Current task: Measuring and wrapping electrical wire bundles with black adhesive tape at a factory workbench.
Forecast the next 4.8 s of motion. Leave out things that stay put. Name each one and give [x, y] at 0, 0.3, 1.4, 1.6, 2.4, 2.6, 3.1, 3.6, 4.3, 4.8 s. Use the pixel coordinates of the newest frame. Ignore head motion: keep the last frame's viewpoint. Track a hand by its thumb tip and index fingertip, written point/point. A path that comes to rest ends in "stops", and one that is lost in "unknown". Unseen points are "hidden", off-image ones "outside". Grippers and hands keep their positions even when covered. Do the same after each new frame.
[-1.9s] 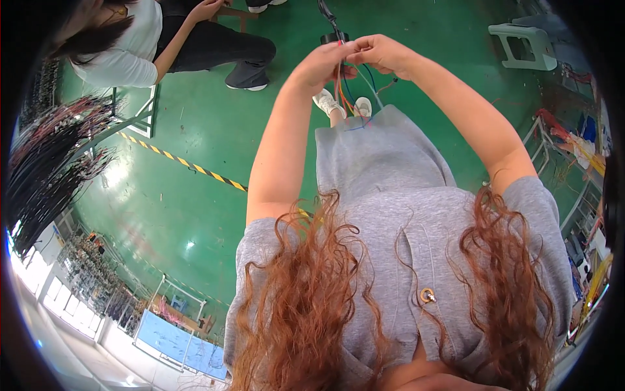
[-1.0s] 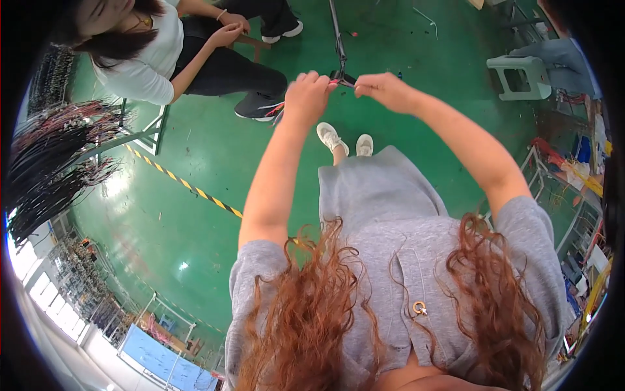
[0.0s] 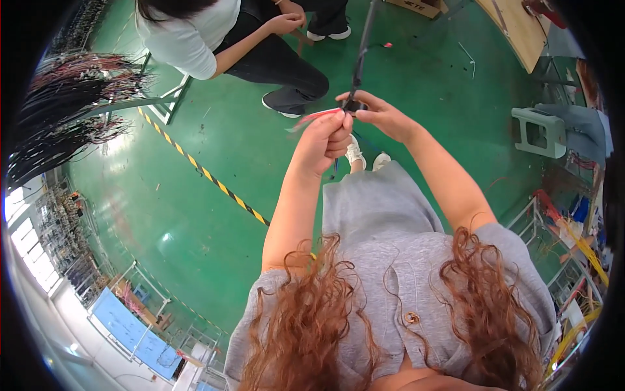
black wire harness with colored leads: [348, 104] [349, 101] [339, 103] [327, 103] [399, 147] [403, 148] [399, 134] [389, 130] [374, 132] [379, 123]
black tape roll: [355, 106] [358, 100] [350, 119] [306, 125] [391, 142] [414, 156] [396, 153] [396, 130] [376, 138] [386, 146]
left hand: [341, 112]/[344, 127] [342, 109]/[344, 125] [358, 106]/[351, 104] [330, 111]/[341, 106] [386, 153]/[382, 174] [392, 161]/[399, 166] [397, 159]/[384, 133] [385, 155]/[392, 153] [370, 164]/[383, 160] [371, 159]/[376, 154]
right hand: [357, 117]/[340, 100] [355, 119]/[345, 97] [329, 121]/[343, 101] [296, 112]/[308, 114] [402, 152]/[377, 127] [408, 166]/[396, 140] [398, 136]/[394, 142] [383, 137]/[392, 129] [396, 146]/[392, 148] [375, 140]/[371, 130]

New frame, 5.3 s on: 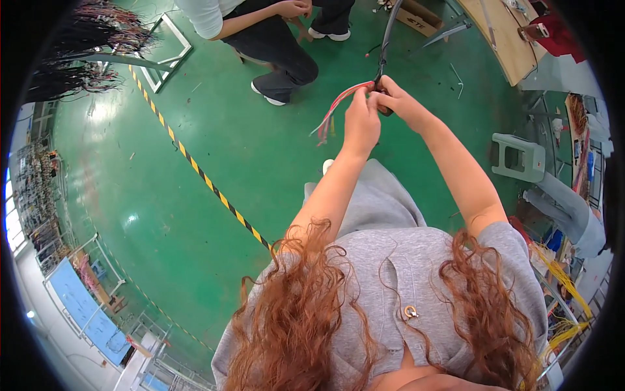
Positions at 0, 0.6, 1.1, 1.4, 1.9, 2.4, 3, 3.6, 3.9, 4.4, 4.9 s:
black wire harness with colored leads: [377, 82] [384, 88] [382, 89] [392, 93] [396, 94] [387, 90] [398, 102] [404, 108] [399, 103] [415, 113] [406, 97]
black tape roll: [385, 102] [377, 103] [369, 105] [389, 115] [395, 115] [371, 108] [404, 124] [402, 132] [391, 133] [399, 131] [414, 123]
left hand: [377, 101]/[369, 84] [378, 112]/[355, 83] [378, 116]/[350, 88] [381, 115]/[356, 87] [393, 126]/[378, 97] [382, 122]/[367, 108] [385, 128]/[387, 122] [391, 134]/[392, 130] [395, 139]/[397, 133] [398, 138]/[400, 133] [397, 120]/[399, 118]
right hand: [375, 95]/[375, 94] [387, 95]/[379, 96] [367, 90]/[372, 90] [385, 102]/[376, 108] [393, 127]/[401, 117] [382, 93]/[376, 96] [399, 120]/[397, 120] [393, 123]/[398, 127] [392, 129]/[400, 126] [397, 123]/[399, 126] [405, 127]/[408, 122]

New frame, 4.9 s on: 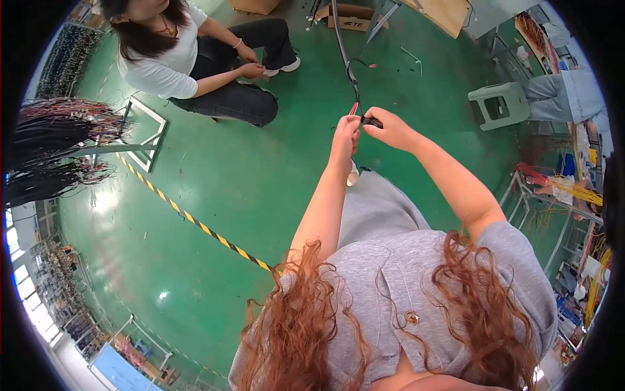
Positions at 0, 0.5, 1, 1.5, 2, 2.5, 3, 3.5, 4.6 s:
black wire harness with colored leads: [357, 102] [330, 118] [316, 81] [301, 48] [307, 43] [296, 35] [276, 41] [273, 42] [275, 55]
black tape roll: [373, 122] [356, 105] [336, 87] [319, 50] [338, 62] [340, 50] [337, 65] [341, 64] [349, 68]
left hand: [357, 126]/[359, 123] [332, 118]/[336, 124] [323, 100]/[324, 96] [309, 61]/[322, 70] [314, 47]/[322, 50] [297, 38]/[309, 31] [273, 48]/[286, 38] [269, 47]/[281, 36] [267, 66]/[279, 52]
right hand: [366, 130]/[368, 124] [330, 176]/[329, 172] [319, 71]/[318, 84] [302, 45]/[301, 53] [331, 60]/[334, 65] [330, 51]/[332, 54] [318, 61]/[322, 67] [324, 64]/[328, 71] [331, 67]/[337, 73]

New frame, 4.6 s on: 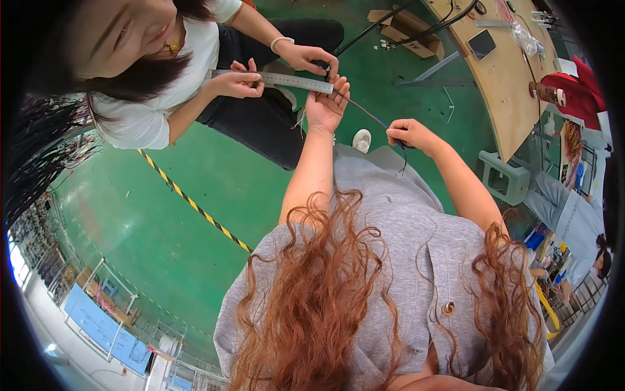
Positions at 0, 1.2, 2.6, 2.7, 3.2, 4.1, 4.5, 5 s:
black wire harness with colored leads: [330, 82] [343, 41] [364, 52] [354, 50] [371, 88] [364, 62] [310, 34] [214, 97]
black tape roll: [405, 143] [453, 146] hidden hidden [406, 121] [403, 91] [451, 88] [485, 89]
left hand: [314, 86]/[334, 77] [317, 30]/[329, 26] [344, 47]/[355, 45] [342, 48]/[354, 47] [369, 94]/[380, 101] [384, 96]/[383, 95] [315, 52]/[328, 51] [200, 110]/[208, 101]
right hand: [388, 133]/[391, 141] [434, 133]/[431, 148] [431, 174]/[428, 175] [427, 171]/[424, 170] [379, 92]/[370, 107] [375, 61]/[373, 69] [468, 69]/[470, 69] [492, 52]/[497, 57]

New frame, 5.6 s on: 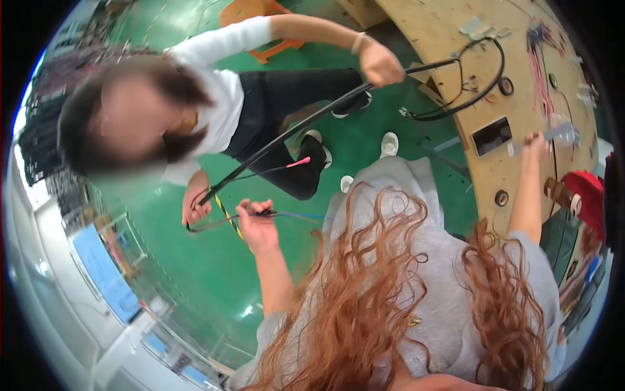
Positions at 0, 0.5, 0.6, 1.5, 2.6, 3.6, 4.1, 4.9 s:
black wire harness with colored leads: [195, 207] [251, 213] [260, 210] [340, 182] [376, 213] [363, 220] [380, 218] [408, 190]
steel ruler: [542, 139] [286, 216] [291, 215] [386, 166] [383, 185] [363, 189] [379, 212] [513, 157]
left hand: [235, 208]/[246, 201] [285, 215]/[296, 205] [302, 214]/[311, 205] [346, 180]/[353, 172] [382, 218]/[390, 212] [359, 221]/[367, 227] [377, 224]/[379, 221] [414, 196]/[408, 198]
right hand: [537, 131]/[537, 134] [324, 236]/[323, 229] [322, 234]/[325, 230] [405, 189]/[409, 190] [386, 219]/[390, 217] [377, 208]/[380, 195] [385, 227]/[385, 216] [507, 164]/[511, 166]

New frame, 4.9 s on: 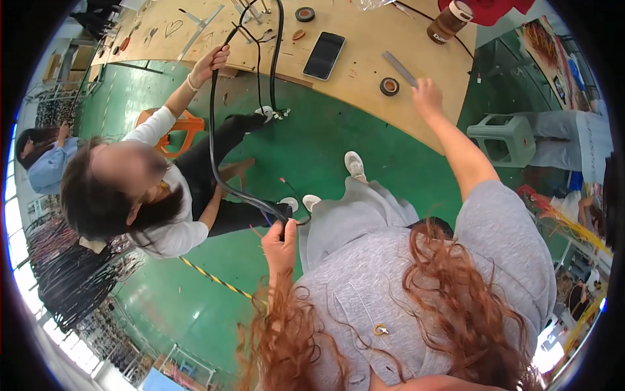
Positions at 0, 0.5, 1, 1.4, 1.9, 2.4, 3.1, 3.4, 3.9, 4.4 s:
black wire harness with colored leads: [283, 220] [317, 200] [311, 218] [323, 225] [314, 246] [319, 234] [317, 195] [323, 192] [323, 195] [299, 184]
black tape roll: [390, 86] [356, 144] [330, 215] [333, 227] [322, 222] [319, 240] [314, 219] [294, 202] [334, 196] hidden
steel ruler: [410, 78] [345, 109] stops
left hand: [293, 221]/[293, 226] [330, 200]/[328, 190] [326, 220]/[322, 215] [332, 225]/[330, 224] [316, 238]/[307, 237] [325, 235]/[315, 238] [321, 204]/[312, 200] [315, 199]/[328, 197] [322, 196]/[329, 202] [296, 183]/[305, 180]
right hand: [413, 91]/[419, 89] [370, 149]/[362, 146] [360, 206]/[349, 206] [351, 230]/[347, 221] [328, 210]/[330, 211] [333, 226]/[336, 221] [330, 210]/[331, 205] [318, 166]/[303, 159] [343, 201]/[332, 193] [314, 183]/[318, 181]

